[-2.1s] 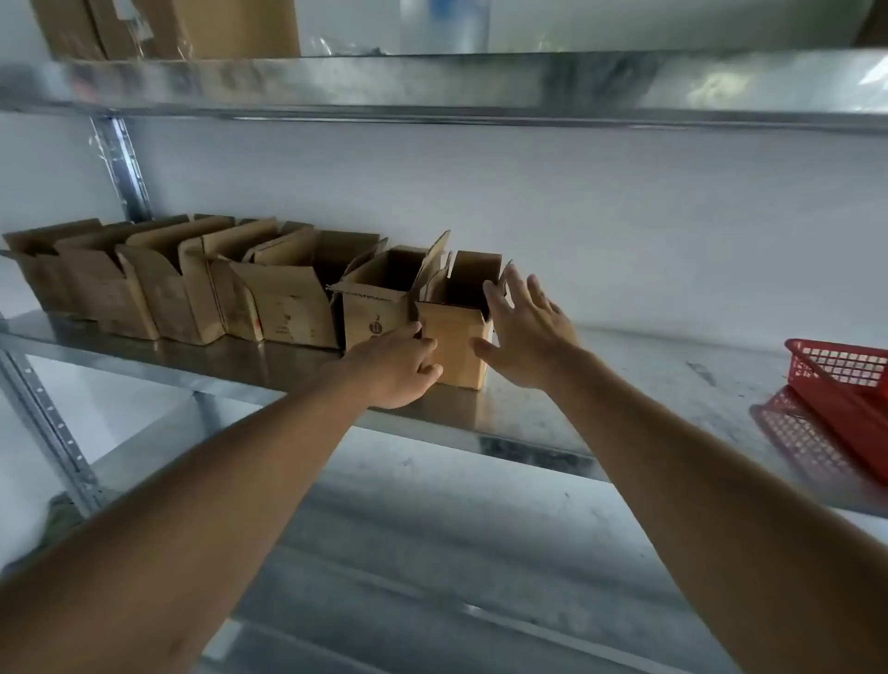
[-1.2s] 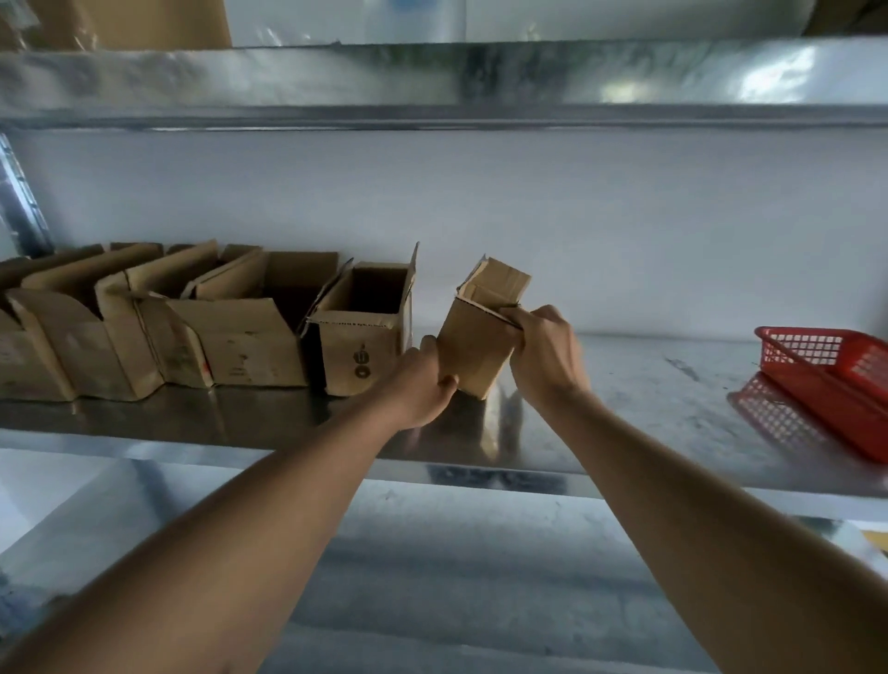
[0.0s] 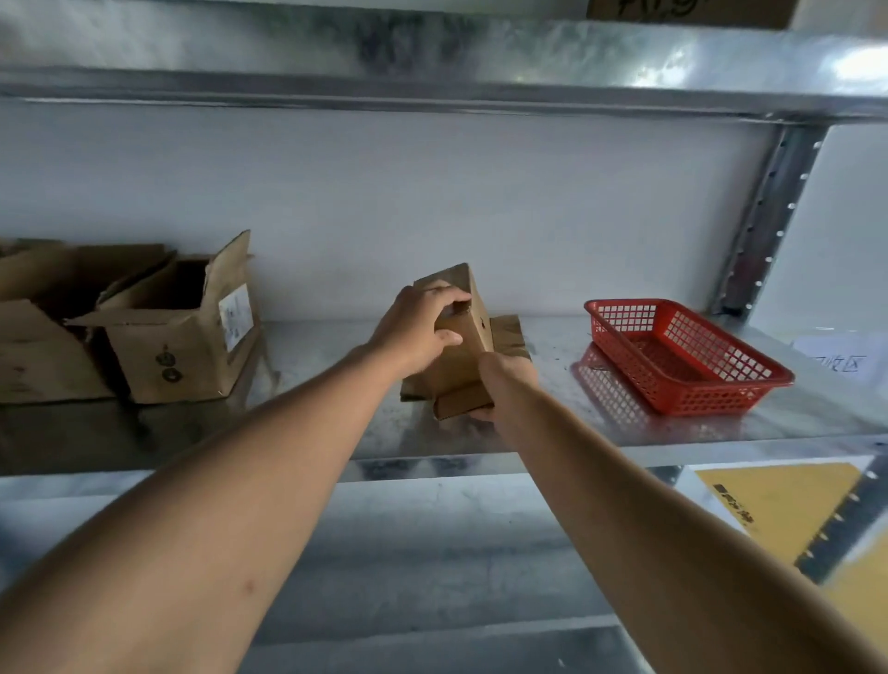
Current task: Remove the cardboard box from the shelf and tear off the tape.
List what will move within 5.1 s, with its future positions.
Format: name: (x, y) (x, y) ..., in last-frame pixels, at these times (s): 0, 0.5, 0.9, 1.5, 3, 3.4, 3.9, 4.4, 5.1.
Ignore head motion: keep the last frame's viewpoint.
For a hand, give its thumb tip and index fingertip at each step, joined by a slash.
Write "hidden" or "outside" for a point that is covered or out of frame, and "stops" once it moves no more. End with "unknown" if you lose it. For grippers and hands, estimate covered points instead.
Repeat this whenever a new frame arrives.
small cardboard box with white label: (458, 350) (455, 366) (450, 366) (450, 372) (446, 379) (435, 380) (429, 378) (403, 384) (403, 383)
left hand: (456, 338)/(464, 295) (468, 354)/(477, 326) (447, 316)/(463, 308) (434, 318)/(456, 314) (439, 326)/(451, 322) (461, 345)/(437, 323) (458, 346)/(433, 319) (404, 320)/(420, 311) (385, 330)/(380, 333)
right hand: (484, 366)/(490, 367) (494, 324)/(483, 315) (481, 353)/(479, 330) (495, 346)/(494, 335) (477, 363)/(482, 343) (486, 358)/(495, 336) (478, 346)/(486, 347) (450, 333)/(458, 337) (460, 339)/(472, 333)

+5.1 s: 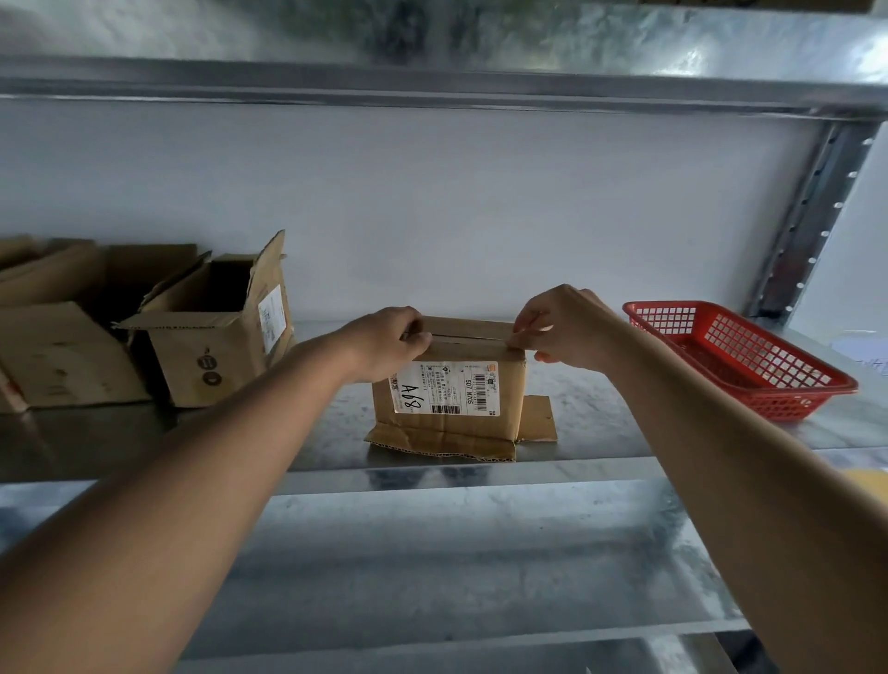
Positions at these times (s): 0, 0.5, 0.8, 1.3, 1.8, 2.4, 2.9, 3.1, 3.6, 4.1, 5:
left hand: (431, 333)/(423, 336) (430, 331)/(421, 333) (429, 332)/(422, 338) (432, 334)/(420, 343) (433, 335)/(421, 337) (431, 334)/(422, 340) (432, 336)/(421, 342) (431, 336)/(423, 347) (436, 330)/(446, 326) (466, 338)/(462, 334) (444, 324)/(445, 341)
right hand: (510, 342)/(520, 336) (543, 346)/(529, 347) (553, 356)/(539, 362) (524, 336)/(520, 344) (529, 334)/(523, 346) (525, 344)/(523, 351) (539, 327)/(529, 343) (531, 332)/(528, 345) (516, 344)/(518, 343) (505, 338)/(518, 335) (455, 331)/(470, 334)

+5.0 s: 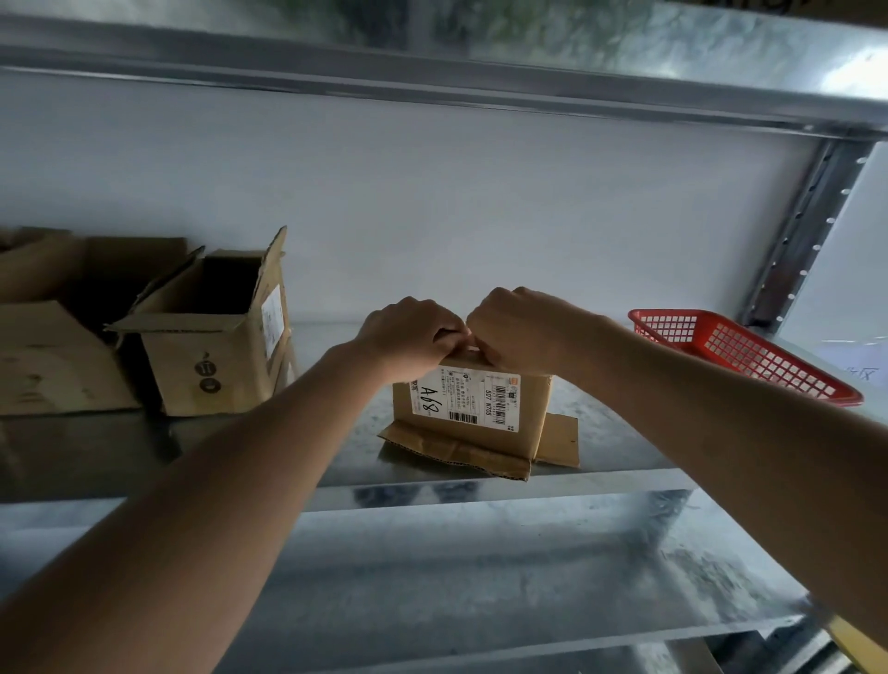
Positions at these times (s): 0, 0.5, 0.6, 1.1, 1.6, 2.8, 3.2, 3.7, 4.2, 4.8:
small cardboard box with white label: (470, 400) (471, 398) (471, 397) (469, 399) (469, 399) (476, 398) (477, 399) (477, 398) (488, 397) (494, 394)
left hand: (463, 331)/(464, 349) (473, 339)/(469, 346) (475, 337)/(472, 338) (461, 330)/(467, 344) (467, 324)/(450, 344) (476, 322)/(456, 341) (477, 321)/(458, 339) (478, 324)/(467, 338) (527, 345)/(521, 349) (506, 330)/(507, 341)
right hand: (477, 339)/(497, 343) (478, 343)/(500, 346) (485, 341)/(491, 346) (489, 338)/(493, 338) (489, 337)/(491, 329) (501, 332)/(518, 333) (513, 345)/(520, 349) (545, 335)/(531, 343) (525, 339)/(526, 349) (520, 343)/(552, 353)

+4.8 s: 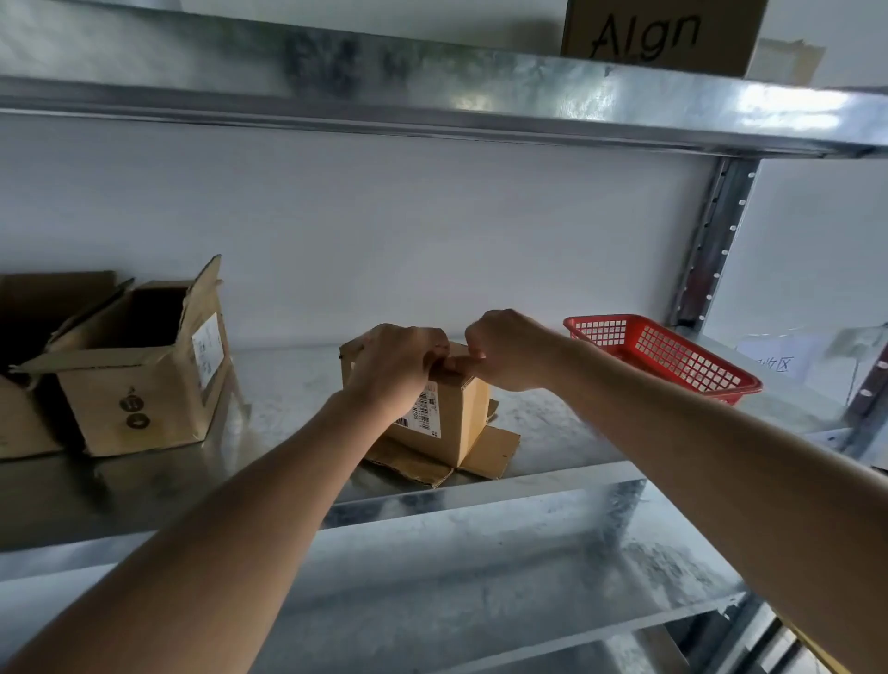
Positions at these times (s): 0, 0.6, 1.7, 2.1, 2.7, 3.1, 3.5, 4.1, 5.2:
small cardboard box with white label: (429, 407) (433, 413) (441, 417) (440, 418) (439, 421) (445, 423) (448, 424) (454, 420) (458, 422)
left hand: (437, 345)/(439, 355) (442, 354)/(448, 356) (458, 350)/(459, 364) (455, 358)/(475, 353) (455, 349)/(473, 358) (465, 340)/(469, 356) (464, 341)/(471, 353) (444, 389)/(456, 355) (441, 382)/(439, 367)
right hand: (450, 356)/(482, 364) (464, 361)/(473, 376) (468, 364)/(494, 379) (479, 362)/(491, 384) (487, 359)/(500, 372) (491, 370)/(487, 360) (495, 365)/(486, 359) (491, 358)/(470, 351) (432, 366)/(421, 363)

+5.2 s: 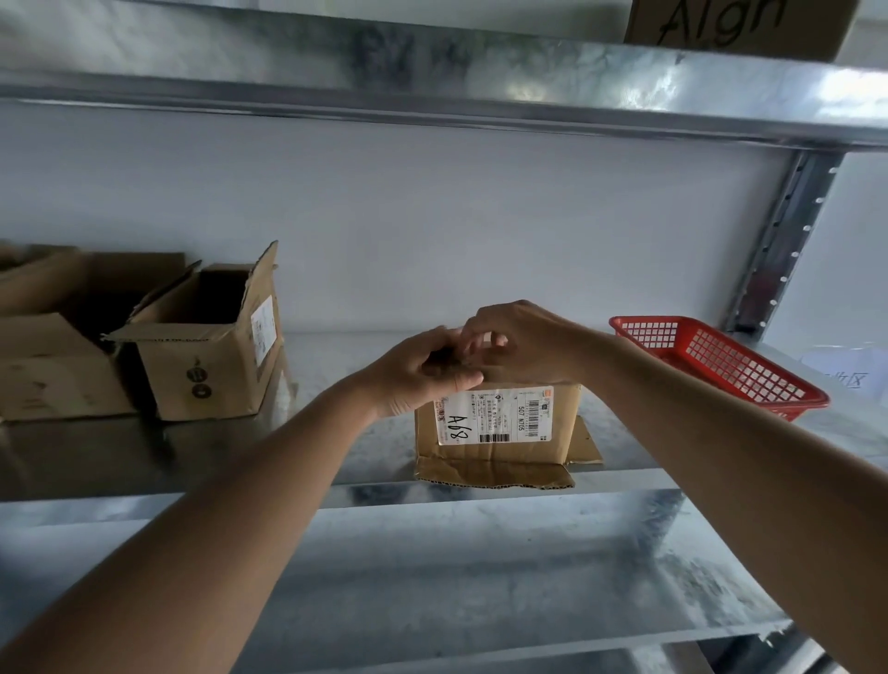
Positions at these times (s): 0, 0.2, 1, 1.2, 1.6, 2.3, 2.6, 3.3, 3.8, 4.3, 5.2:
left hand: (482, 374)/(481, 358) (482, 377)/(473, 357) (481, 377)/(483, 346) (481, 376)/(482, 342) (481, 378)/(470, 339) (464, 383)/(461, 345) (461, 383)/(462, 349) (460, 379)/(450, 343) (464, 379)/(438, 333) (460, 385)/(451, 360) (462, 382)/(447, 344)
right hand: (474, 358)/(463, 354) (468, 359)/(456, 355) (453, 346)/(453, 341) (454, 342)/(452, 341) (445, 356)/(430, 350) (427, 343)/(435, 346) (430, 362)/(426, 366) (429, 362)/(425, 360) (420, 359)/(413, 352) (461, 357)/(456, 352) (464, 335)/(456, 338)

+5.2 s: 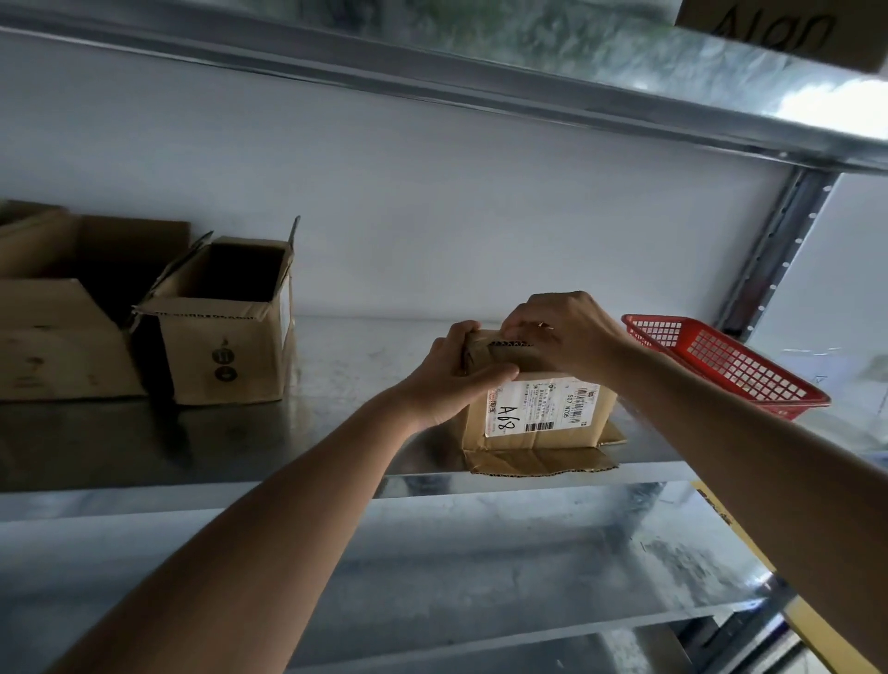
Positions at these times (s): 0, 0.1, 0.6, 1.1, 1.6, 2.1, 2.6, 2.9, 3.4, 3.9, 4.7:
small cardboard box with white label: (538, 403) (539, 403) (538, 405) (536, 407) (540, 404) (543, 403) (539, 404) (543, 403) (551, 416) (576, 417) (580, 420)
left hand: (519, 373)/(490, 334) (519, 373)/(497, 336) (526, 374)/(532, 334) (528, 376)/(526, 341) (544, 371)/(549, 339) (556, 344)/(546, 345) (557, 343)/(558, 344) (554, 344)/(556, 342) (594, 341)/(547, 369) (576, 353)/(544, 317) (571, 348)/(555, 340)
right hand: (515, 325)/(503, 328) (517, 342)/(502, 330) (548, 334)/(532, 335) (567, 323)/(540, 321) (565, 348)/(549, 331) (595, 340)/(577, 332) (601, 332)/(576, 326) (590, 347)/(574, 338) (604, 330)/(591, 330) (583, 320)/(586, 327) (582, 334)/(582, 331)

